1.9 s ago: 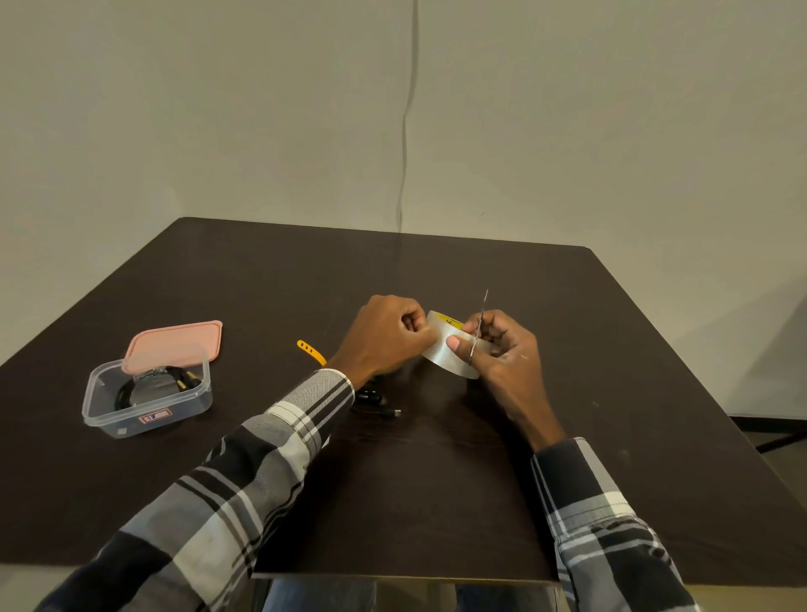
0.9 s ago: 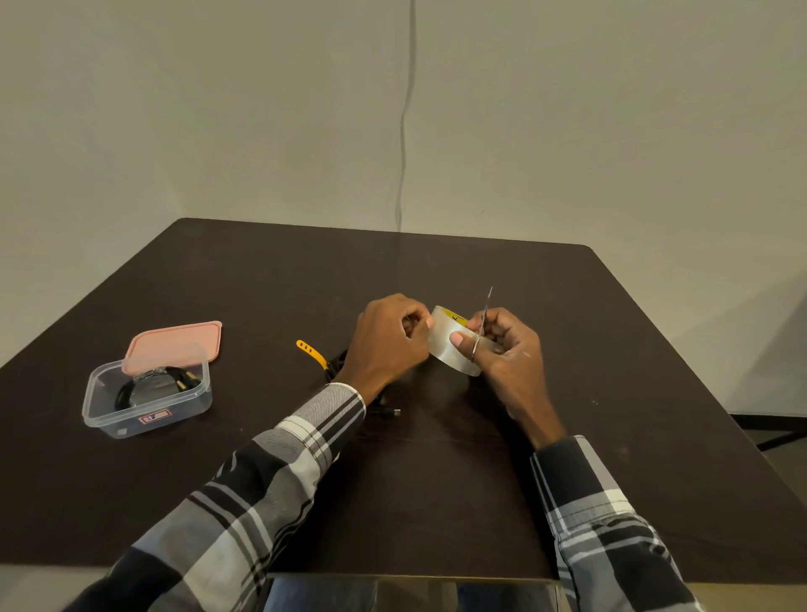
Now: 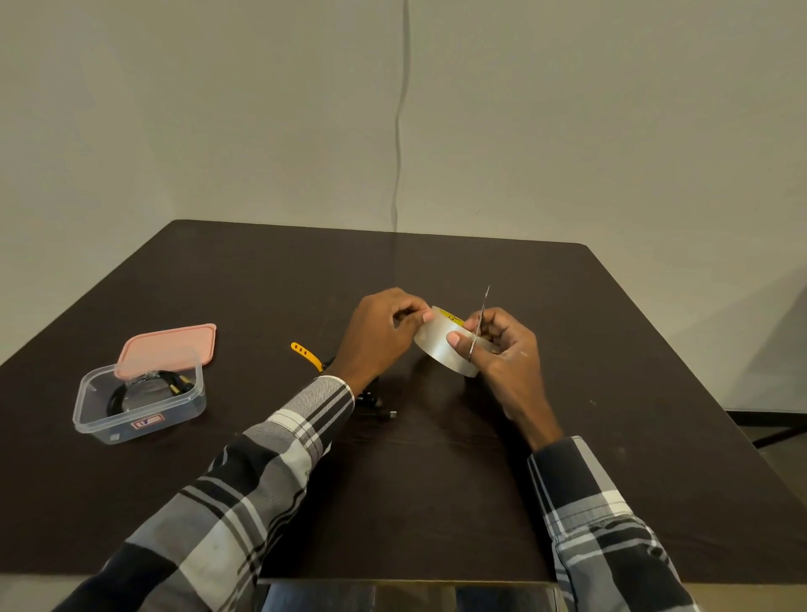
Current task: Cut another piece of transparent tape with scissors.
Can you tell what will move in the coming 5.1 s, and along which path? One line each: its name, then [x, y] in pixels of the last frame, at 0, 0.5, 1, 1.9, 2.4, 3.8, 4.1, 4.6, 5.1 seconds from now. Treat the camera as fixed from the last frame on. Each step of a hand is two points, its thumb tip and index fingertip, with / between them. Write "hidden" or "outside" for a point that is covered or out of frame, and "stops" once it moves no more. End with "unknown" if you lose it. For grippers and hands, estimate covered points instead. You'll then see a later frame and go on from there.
roll of transparent tape: [448, 342] [449, 342] [442, 337] [443, 342] [443, 341] [460, 322] [450, 325] [449, 326] [441, 319]
small metal scissors: [479, 322] [478, 323] [480, 323] [487, 320] [487, 321] [493, 309] [484, 310] [485, 311] [482, 321]
left hand: [427, 312]/[428, 315] [421, 305]/[422, 310] [417, 276]/[408, 275] [406, 310]/[401, 335] [388, 333]/[399, 322] [457, 338]/[448, 322] [445, 313]/[439, 322] [445, 310]/[434, 322] [437, 299]/[419, 281]
right hand: [449, 336]/[464, 335] [446, 338]/[461, 336] [451, 337]/[463, 335] [458, 336]/[463, 330] [460, 336]/[464, 330] [467, 304]/[462, 322] [456, 313]/[452, 319] [456, 331]/[455, 323] [454, 338]/[455, 322]

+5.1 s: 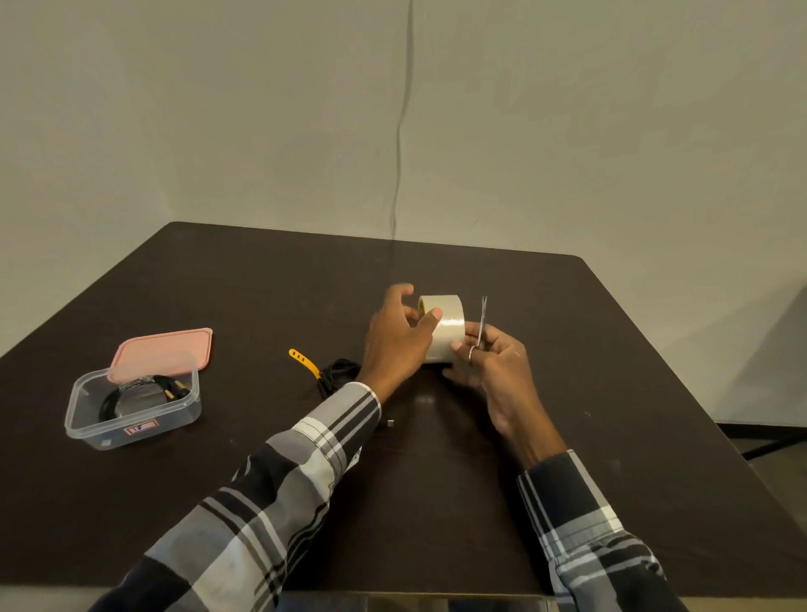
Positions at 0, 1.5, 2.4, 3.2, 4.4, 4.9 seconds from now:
left hand: [436, 308]/[418, 290] [454, 325]/[449, 321] [458, 320]/[457, 300] [467, 331]/[465, 310] [466, 325]/[467, 314] [463, 322]/[465, 288]

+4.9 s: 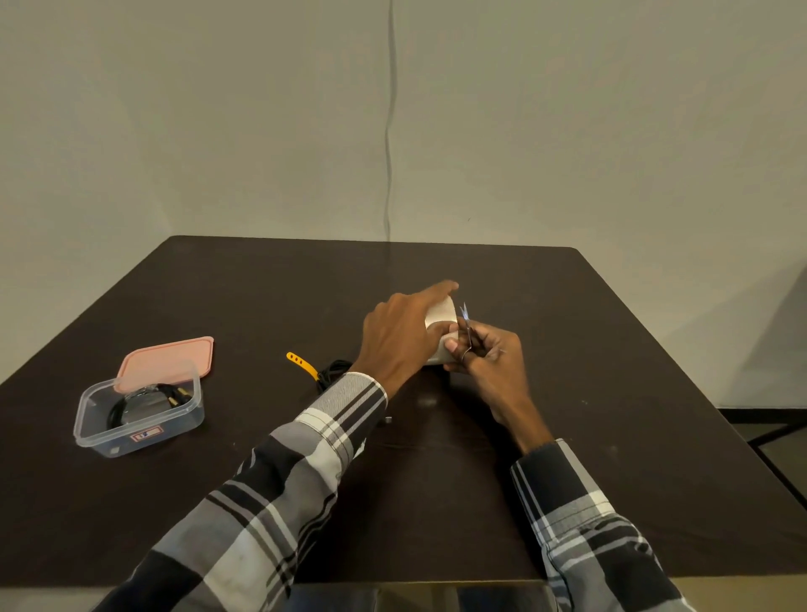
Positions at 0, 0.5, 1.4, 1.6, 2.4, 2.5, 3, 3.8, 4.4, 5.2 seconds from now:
roll of transparent tape: [439, 331] [441, 329] [433, 333] [427, 338] [426, 336] [425, 336] [425, 340] [425, 342] [422, 345] [418, 340]
small metal scissors: [468, 331] [466, 329] [461, 319] [460, 316] [473, 313] [474, 312] [461, 322] [461, 334] [453, 353] [447, 338]
left hand: [454, 317]/[455, 284] [437, 317]/[446, 315] [429, 319]/[434, 289] [430, 299]/[431, 302] [449, 306]/[445, 291] [464, 297]/[445, 291] [461, 300]/[434, 299] [454, 301]/[424, 302] [463, 306]/[438, 304] [413, 297]/[428, 286]
right hand: [449, 341]/[441, 329] [448, 339]/[440, 325] [438, 330]/[436, 316] [436, 329]/[434, 318] [442, 334]/[470, 324] [446, 332]/[473, 321] [442, 342]/[455, 321] [451, 354]/[460, 335] [445, 373]/[447, 357] [419, 349]/[427, 347]

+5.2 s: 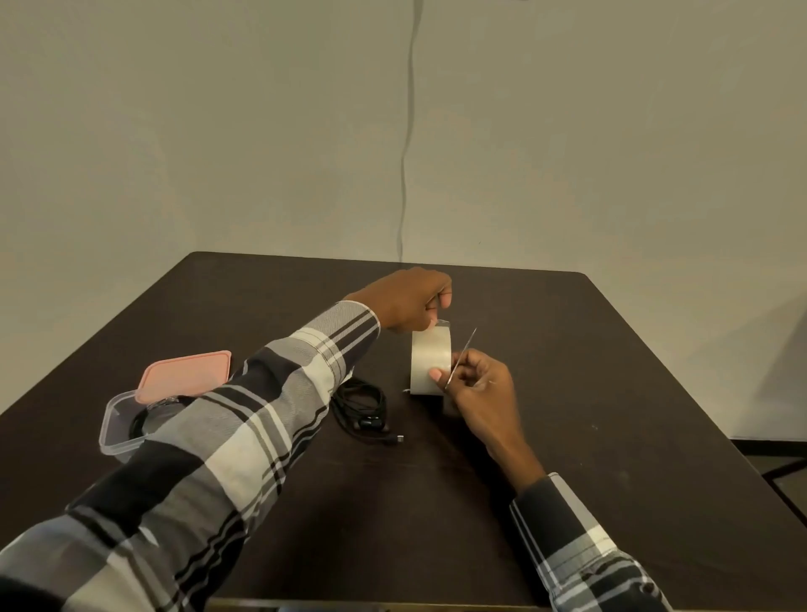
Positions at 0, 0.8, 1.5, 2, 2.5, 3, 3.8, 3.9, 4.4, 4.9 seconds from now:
roll of transparent tape: [431, 360] [433, 366] [434, 368] [417, 351] [420, 341] [423, 349] [445, 352] stops
small metal scissors: [460, 358] [470, 349] [469, 333] [477, 331] [475, 318] [475, 316] [484, 318] [486, 319] stops
left hand: [428, 318]/[442, 308] [422, 309]/[431, 295] [437, 308]/[443, 293] [440, 287]/[440, 286] [444, 275]/[446, 278] [453, 281]/[450, 284] [466, 284]/[466, 289] stops
right hand: [432, 369]/[440, 367] [442, 361]/[450, 365] [443, 348]/[456, 354] [466, 356]/[471, 340] [473, 340]/[476, 341] [470, 334]/[468, 331] [479, 336]/[497, 342] [483, 339]/[498, 343] [482, 341]/[495, 344] [492, 340]/[495, 338]

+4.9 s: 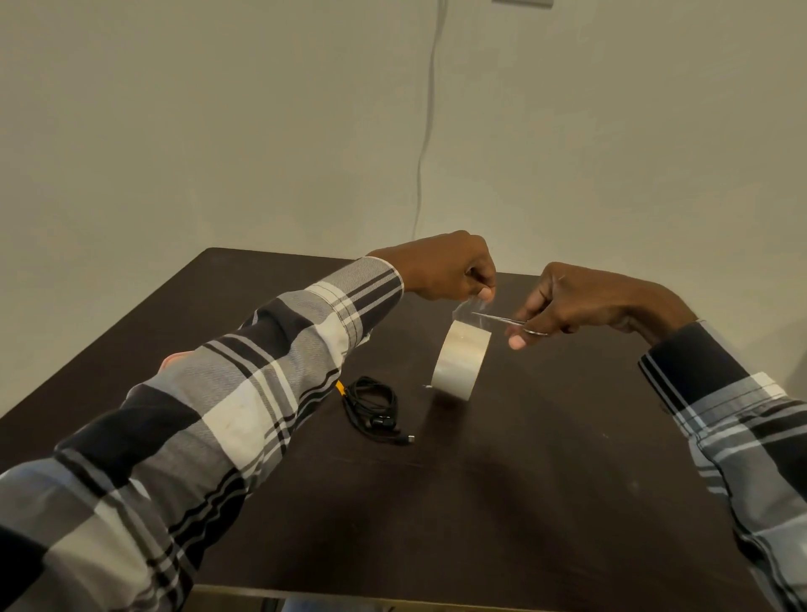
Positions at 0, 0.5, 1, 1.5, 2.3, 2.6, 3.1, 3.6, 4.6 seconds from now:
roll of transparent tape: [460, 360] [464, 366] [466, 369] [461, 361] [460, 365] [512, 380] stops
small metal scissors: [508, 322] [504, 328] [503, 331] [501, 334] [501, 334] [503, 334] [518, 369] [518, 356] [518, 363]
piece of transparent tape: hidden hidden hidden hidden [480, 316] [479, 280] [461, 327] [454, 319] [463, 337]
left hand: [488, 291]/[489, 295] [487, 296]/[488, 300] [492, 299]/[491, 304] [488, 298]/[488, 303] [488, 298]/[487, 304] [483, 261]/[485, 265] [463, 328]/[463, 305] [454, 323]/[455, 307] [448, 333]/[459, 324]
right hand: [509, 343]/[511, 341] [499, 347]/[510, 352] [500, 355]/[502, 345] [498, 353]/[499, 332] [498, 353]/[493, 325] [506, 356]/[505, 328] [511, 387]/[529, 383] [505, 378]/[520, 374] [507, 384]/[526, 379]

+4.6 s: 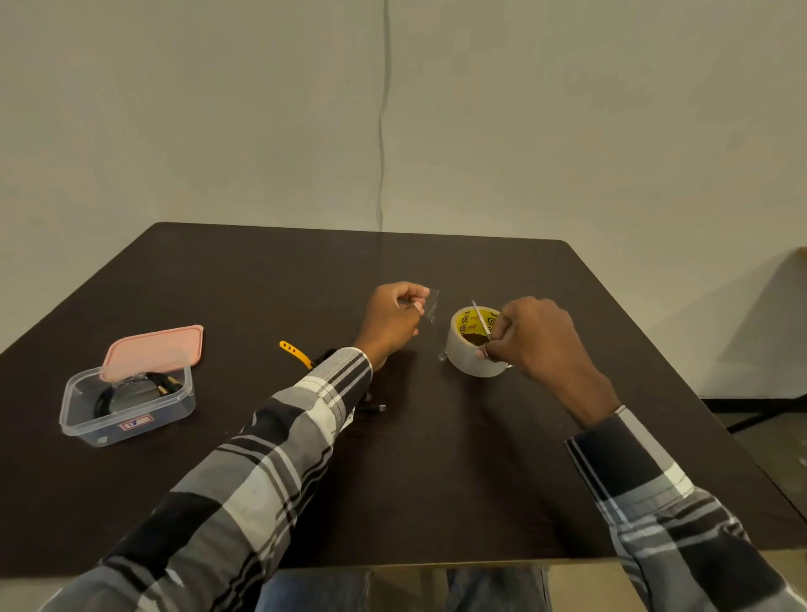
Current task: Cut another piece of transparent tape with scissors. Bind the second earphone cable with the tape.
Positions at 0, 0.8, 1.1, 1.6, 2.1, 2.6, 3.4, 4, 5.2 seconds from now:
piece of transparent tape: [431, 304] [434, 309] [436, 311] [438, 311] [418, 308] [372, 318] [355, 317] [360, 249] [352, 234]
coiled black cable: [353, 387] [353, 387] [353, 387] [353, 387] [353, 387] [353, 387] [260, 385] [220, 279] [207, 221]
left hand: [415, 301]/[426, 291] [423, 310]/[431, 299] [423, 311]/[431, 300] [427, 314]/[435, 302] [412, 309]/[419, 296] [334, 335]/[331, 320] [329, 341]/[325, 352] [325, 256]/[336, 252] [332, 216]/[344, 211]
right hand: [476, 349]/[495, 343] [491, 339]/[494, 335] [504, 331]/[504, 331] [479, 300]/[487, 306] [423, 300]/[438, 285] [378, 311]/[391, 289] [352, 343]/[378, 301] [350, 278]/[388, 220] [361, 219]/[398, 167]

